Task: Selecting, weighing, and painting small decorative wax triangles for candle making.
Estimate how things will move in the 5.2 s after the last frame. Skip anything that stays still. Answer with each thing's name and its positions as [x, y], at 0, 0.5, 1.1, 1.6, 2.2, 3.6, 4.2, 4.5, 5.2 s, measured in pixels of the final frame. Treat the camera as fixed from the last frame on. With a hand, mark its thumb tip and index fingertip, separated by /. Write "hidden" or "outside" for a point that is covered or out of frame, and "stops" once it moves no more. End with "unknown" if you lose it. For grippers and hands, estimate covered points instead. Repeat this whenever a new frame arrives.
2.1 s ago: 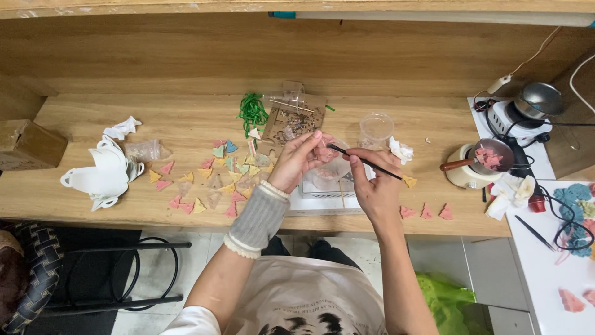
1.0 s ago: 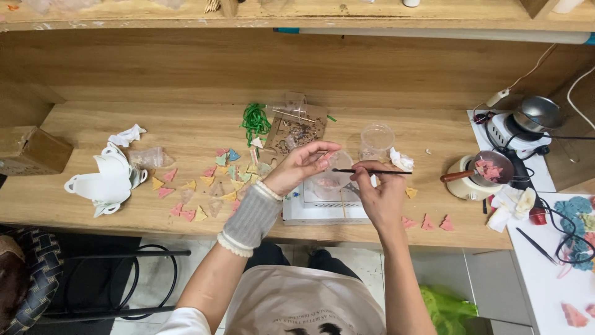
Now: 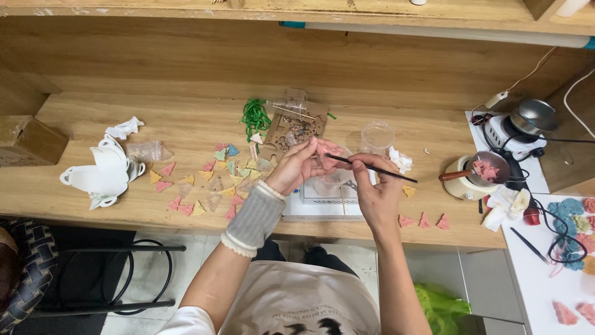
thin black paintbrush: [371, 167] [421, 167] hidden hidden hidden hidden hidden hidden hidden
pink wax triangle: [326, 154] [321, 146] [309, 173] [337, 164] [340, 165] [348, 163] [334, 147] [336, 146] [340, 151]
small clear triangle mold: [326, 154] [321, 146] [308, 172] [336, 163] [337, 165] [342, 161] [331, 141] [334, 138] [311, 141]
left hand: [311, 136]/[329, 150] [311, 137]/[325, 137] [296, 168]/[307, 166] [334, 160]/[339, 151] [339, 159]/[340, 159] [344, 164]/[341, 146] [337, 154]/[336, 146] [338, 151]/[338, 145] [313, 151]/[312, 141]
right hand: [355, 161]/[351, 160] [411, 160]/[409, 165] [356, 179]/[364, 175] [355, 164]/[352, 151] [348, 162]/[344, 152] [356, 166]/[356, 158] [344, 154]/[344, 152] [344, 155]/[344, 155] [349, 147]/[349, 147]

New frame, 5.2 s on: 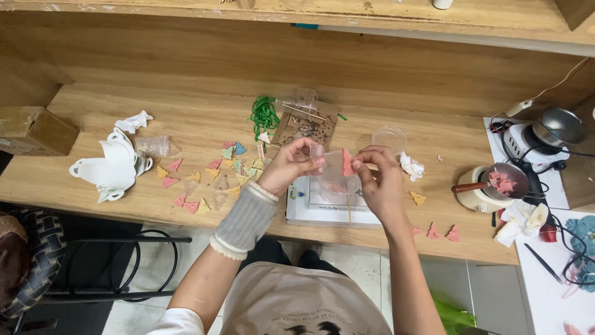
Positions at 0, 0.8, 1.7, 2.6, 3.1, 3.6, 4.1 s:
pink wax triangle: [347, 164] [349, 168] [352, 170] [337, 174] [331, 169] [329, 166] [340, 167]
small clear triangle mold: [316, 154] [223, 222] [228, 215] stops
ornate metal fork: [368, 201] [368, 201] [368, 201] [368, 201] [372, 202] [382, 197] [376, 197]
left hand: [319, 160]/[319, 150] [219, 224]/[216, 221] [337, 149]/[355, 165] [331, 175]/[338, 161] [326, 178]/[333, 160] [326, 176]/[331, 155] [338, 178]/[343, 157]
right hand: [357, 159]/[356, 160] [356, 168]/[357, 165] [363, 170]/[364, 165] [377, 200]/[384, 201] [382, 203]/[389, 214] [387, 197]/[390, 205] [383, 193]/[387, 188]

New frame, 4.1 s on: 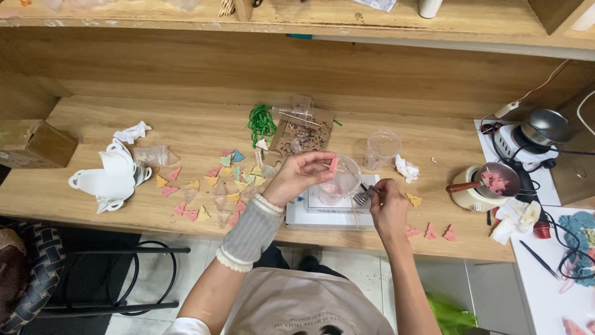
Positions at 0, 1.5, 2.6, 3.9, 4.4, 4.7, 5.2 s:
pink wax triangle: [333, 166] [335, 177] [328, 169] [328, 165] [331, 164] [329, 160] [328, 154]
ornate metal fork: [369, 195] [369, 167] [363, 175] [364, 172] [369, 165] stops
left hand: [331, 176]/[335, 156] [335, 187]/[339, 166] [331, 186]/[329, 157] [330, 175]/[333, 163] [330, 171]/[336, 161] [325, 161]/[334, 152] [323, 156]/[332, 150]
right hand: [376, 191]/[380, 187] [383, 165]/[386, 170] [378, 171]/[381, 176] [377, 167]/[382, 174] [382, 164]/[386, 172] stops

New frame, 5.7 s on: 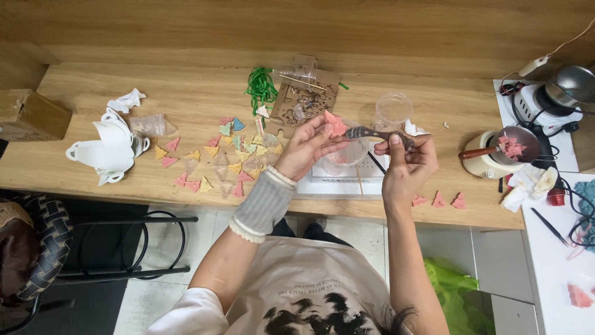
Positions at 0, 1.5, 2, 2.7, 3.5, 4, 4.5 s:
pink wax triangle: [335, 125] hidden [347, 138] [349, 131] [338, 137] [340, 139] [342, 142]
ornate metal fork: [377, 135] [387, 133] [389, 132] [399, 131] [380, 142] [387, 137] [407, 141]
left hand: [329, 127]/[340, 122] [346, 140]/[356, 122] [347, 146]/[354, 121] [346, 138]/[354, 116] [338, 150]/[337, 120] [340, 156]/[341, 121] [344, 161]/[348, 124]
right hand: [395, 135]/[402, 144] [400, 127]/[409, 136] [403, 127]/[410, 136] [413, 128]/[418, 140] [393, 137]/[398, 145] [402, 133]/[406, 143] [422, 137]/[428, 141]

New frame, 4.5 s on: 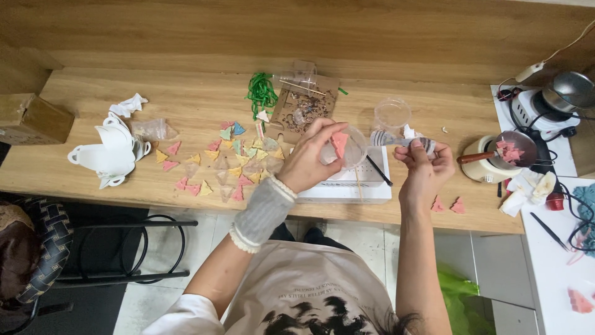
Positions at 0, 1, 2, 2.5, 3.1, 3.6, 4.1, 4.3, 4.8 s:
thin black paintbrush: [378, 169] [378, 169] [377, 166] [397, 137] [397, 136] [395, 139] [388, 143] [397, 143] [398, 138]
pink wax triangle: [339, 143] [344, 144] [336, 136] [340, 146] [337, 146] [335, 136] [334, 134] stops
ornate metal fork: [402, 141] [365, 173] stops
left hand: [341, 163]/[345, 126] [347, 162]/[349, 128] [337, 152]/[334, 113] [338, 163]/[346, 120] [338, 166]/[346, 118] [337, 156]/[337, 113] [335, 154]/[334, 112] [334, 152]/[332, 111] [330, 145]/[329, 112]
right hand: [418, 140]/[424, 143] [372, 168]/[373, 163] [385, 189]/[391, 170] [375, 140]/[379, 134] [372, 137]/[378, 133] [376, 138]/[373, 134] [369, 142]/[367, 136] [376, 143]/[373, 137] [376, 133]/[373, 132]

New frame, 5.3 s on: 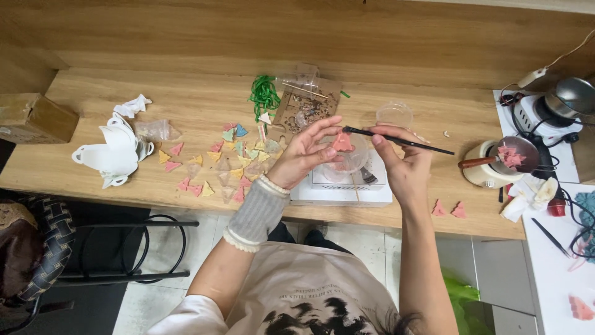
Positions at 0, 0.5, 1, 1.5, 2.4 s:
thin black paintbrush: [399, 140] [405, 142] [413, 144] [414, 139] [387, 155]
pink wax triangle: [343, 142] [341, 143] [343, 142] [347, 144] [341, 129]
left hand: [335, 152]/[340, 118] [343, 162]/[347, 113] [341, 161]/[349, 111] [348, 166]/[351, 116] [332, 129]/[338, 112]
right hand: [378, 137]/[378, 130] [378, 144]/[378, 139] [386, 142]/[385, 137] [391, 135]/[388, 133] [364, 153]/[364, 145]

